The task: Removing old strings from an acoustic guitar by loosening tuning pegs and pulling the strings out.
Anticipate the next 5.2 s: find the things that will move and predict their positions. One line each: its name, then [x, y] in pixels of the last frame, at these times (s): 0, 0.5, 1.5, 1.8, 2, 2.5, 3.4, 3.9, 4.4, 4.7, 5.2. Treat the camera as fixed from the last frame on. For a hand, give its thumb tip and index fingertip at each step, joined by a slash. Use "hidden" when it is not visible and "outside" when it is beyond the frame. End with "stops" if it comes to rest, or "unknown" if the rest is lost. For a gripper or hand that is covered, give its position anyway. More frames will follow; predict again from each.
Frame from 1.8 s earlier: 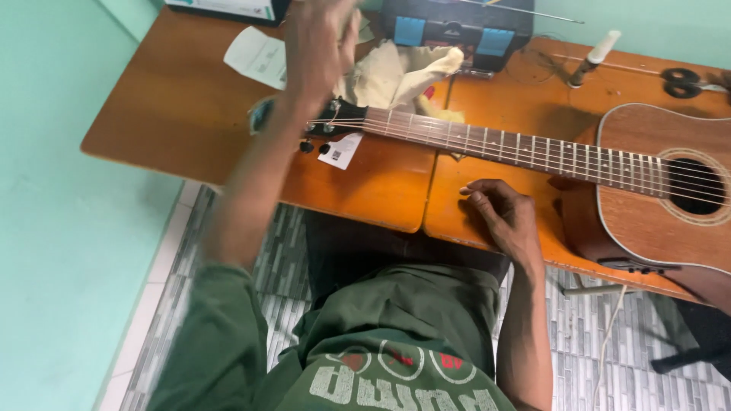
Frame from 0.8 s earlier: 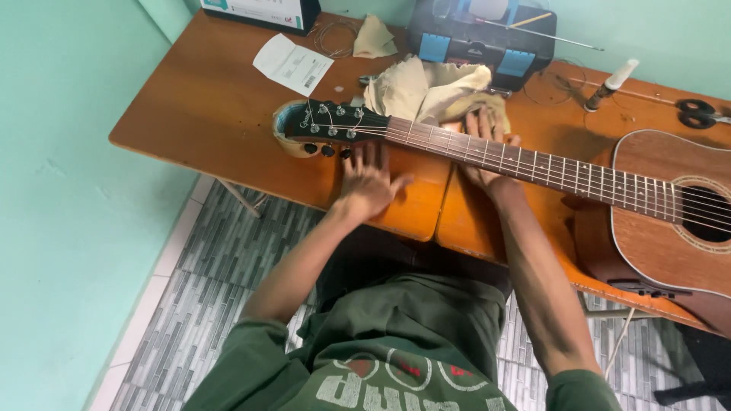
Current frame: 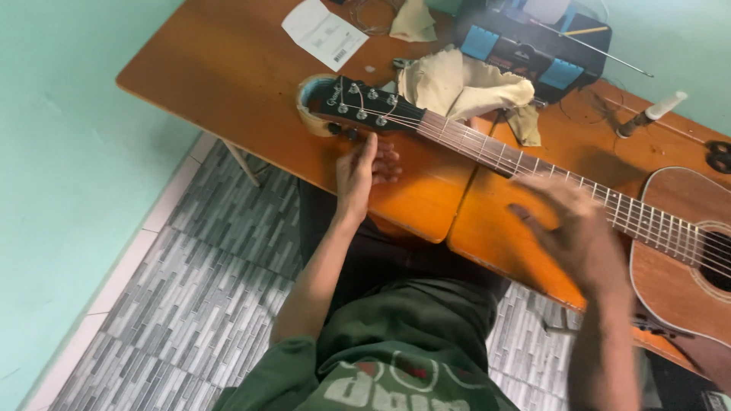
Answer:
left hand: [377, 138]/[395, 149] [369, 131]/[382, 137] [372, 135]/[368, 144] [354, 130]/[368, 135] [361, 128]/[369, 134] [360, 131]/[381, 145] [356, 128]/[381, 143] [373, 141]/[362, 132] [369, 142]/[364, 128] [386, 154]/[384, 146] [350, 129]/[373, 131]
right hand: [514, 213]/[514, 180] [524, 191]/[528, 139] [562, 201]/[558, 162] stops

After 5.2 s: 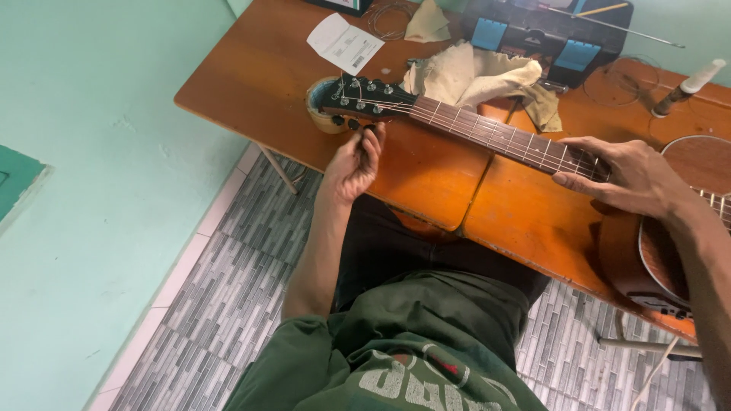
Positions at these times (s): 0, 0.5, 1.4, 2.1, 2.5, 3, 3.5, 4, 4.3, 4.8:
bronze guitar string: [545, 169] [545, 169] [545, 169] [545, 169] [545, 169] [545, 169] [545, 169] [545, 169] [567, 177] [573, 168]
left hand: [361, 129]/[381, 129] [369, 135]/[366, 126] [370, 127]/[380, 129] [363, 132]/[374, 130] [360, 136]/[365, 138] [371, 137]/[370, 128] [364, 130]/[379, 138] [366, 128]/[373, 131] [366, 127]/[377, 133] [375, 131]/[379, 138]
right hand: [564, 180]/[560, 146] [562, 180]/[558, 147] [563, 179]/[561, 145] [563, 178]/[560, 147] [563, 178]/[560, 146] [563, 179]/[561, 145] [563, 187]/[568, 134] [565, 189]/[566, 171] [579, 169]/[586, 166] [576, 174]/[595, 192]

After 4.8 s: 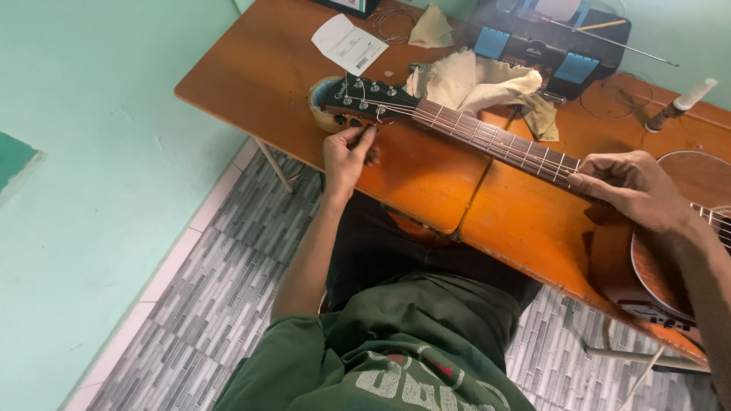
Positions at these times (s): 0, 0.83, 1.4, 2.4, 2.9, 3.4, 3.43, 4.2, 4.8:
left hand: [375, 131]/[378, 138] [363, 130]/[364, 134] [384, 147]/[387, 141] [374, 137]/[372, 127] [367, 131]/[372, 133] [360, 132]/[377, 138] [360, 132]/[382, 141] [360, 126]/[380, 136] [357, 127]/[375, 143]

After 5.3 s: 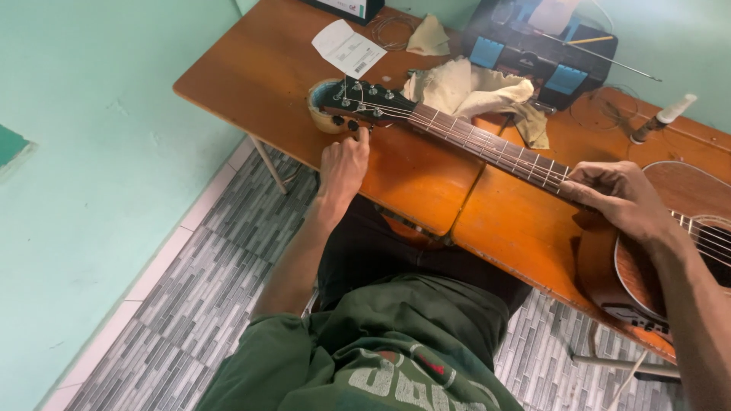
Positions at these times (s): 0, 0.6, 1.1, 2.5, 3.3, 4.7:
bronze guitar string: [564, 177] [564, 178] [565, 178] [577, 177] [584, 174] [584, 181]
left hand: [362, 143]/[361, 132] [370, 140]/[367, 138] [365, 129]/[374, 137] [392, 116]/[384, 113] [415, 115]/[437, 99] [443, 218]/[444, 220]
right hand: [561, 188]/[572, 208] [561, 189]/[572, 208] [564, 181]/[576, 208] [584, 177]/[605, 205] [592, 175]/[613, 202] [464, 219]/[457, 220]

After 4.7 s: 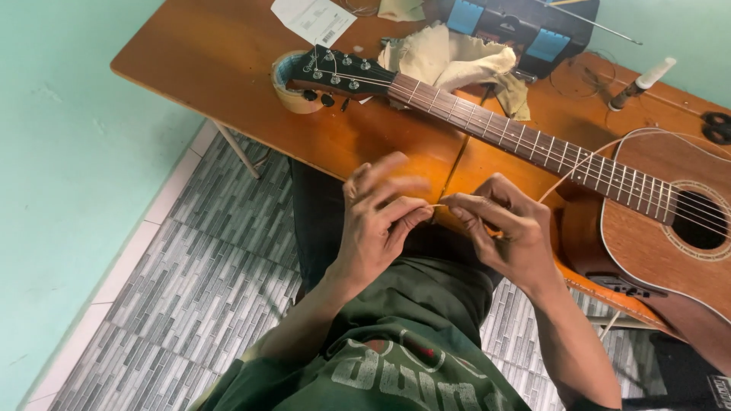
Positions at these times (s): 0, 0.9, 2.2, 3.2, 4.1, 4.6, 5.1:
bronze guitar string: [585, 160] [582, 162] [577, 151] [575, 148] [510, 308] [600, 297] [573, 298]
left hand: [435, 207]/[436, 208] [425, 222]/[434, 231] [423, 212]/[431, 210] [428, 230]/[431, 232] [320, 205]/[398, 207] [432, 293]/[464, 301] [385, 178]/[402, 173]
right hand: [455, 204]/[448, 205] [472, 207]/[462, 231] [448, 205]/[439, 205] [459, 220]/[443, 237] [354, 290]/[356, 278] [353, 252]/[349, 254] [402, 201]/[403, 190]

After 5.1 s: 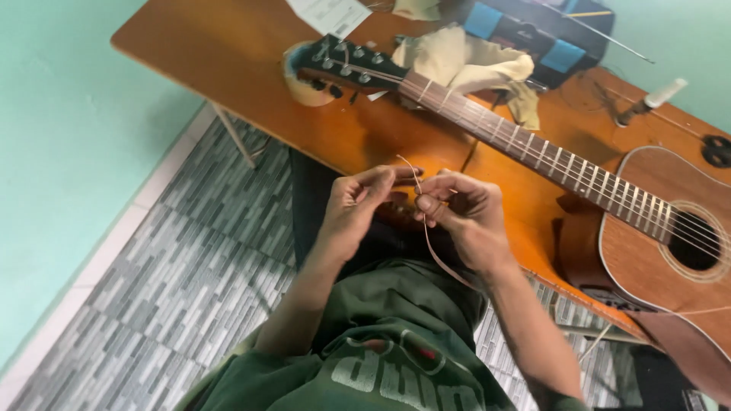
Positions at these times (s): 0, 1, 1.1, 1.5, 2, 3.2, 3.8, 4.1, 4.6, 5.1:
bronze guitar string: [583, 311] [595, 317] [596, 315] [603, 321] [601, 325] [612, 336] [612, 336] [615, 336] [621, 315] [623, 324]
left hand: [400, 178]/[416, 174] [402, 185]/[410, 183] [406, 186]/[413, 180] [407, 188]/[418, 193] [410, 187]/[415, 180] [381, 191]/[409, 202] [407, 188]/[409, 196] [411, 195]/[410, 205] [389, 203]/[388, 227] [386, 217]/[386, 236]
right hand: [415, 202]/[416, 191] [399, 216]/[397, 206] [394, 220]/[394, 207] [398, 220]/[394, 205] [407, 207]/[408, 203] [411, 214]/[407, 210] [417, 211]/[420, 206] [426, 211]/[419, 206] [410, 231]/[406, 232] [414, 250]/[424, 258]

